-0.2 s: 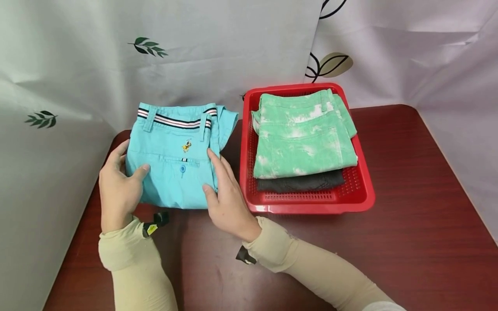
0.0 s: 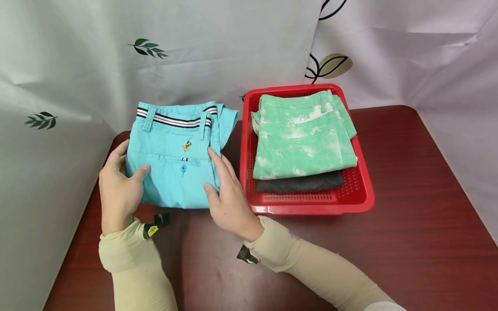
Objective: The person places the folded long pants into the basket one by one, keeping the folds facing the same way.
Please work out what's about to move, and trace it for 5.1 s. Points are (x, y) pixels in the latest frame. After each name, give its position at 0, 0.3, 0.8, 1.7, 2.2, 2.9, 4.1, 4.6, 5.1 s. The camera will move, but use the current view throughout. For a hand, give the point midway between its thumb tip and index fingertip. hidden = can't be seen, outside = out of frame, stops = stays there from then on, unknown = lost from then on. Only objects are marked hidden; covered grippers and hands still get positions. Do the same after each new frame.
folded light blue pants: (176, 156) (178, 154) (182, 151) (191, 146) (200, 144) (216, 138) (248, 130) (253, 129) (253, 129)
left hand: (128, 151) (129, 149) (133, 147) (142, 144) (151, 141) (167, 135) (199, 125) (205, 123) (204, 123)
right hand: (200, 166) (202, 163) (208, 159) (222, 154) (231, 151) (248, 144) (284, 131) (290, 128) (291, 126)

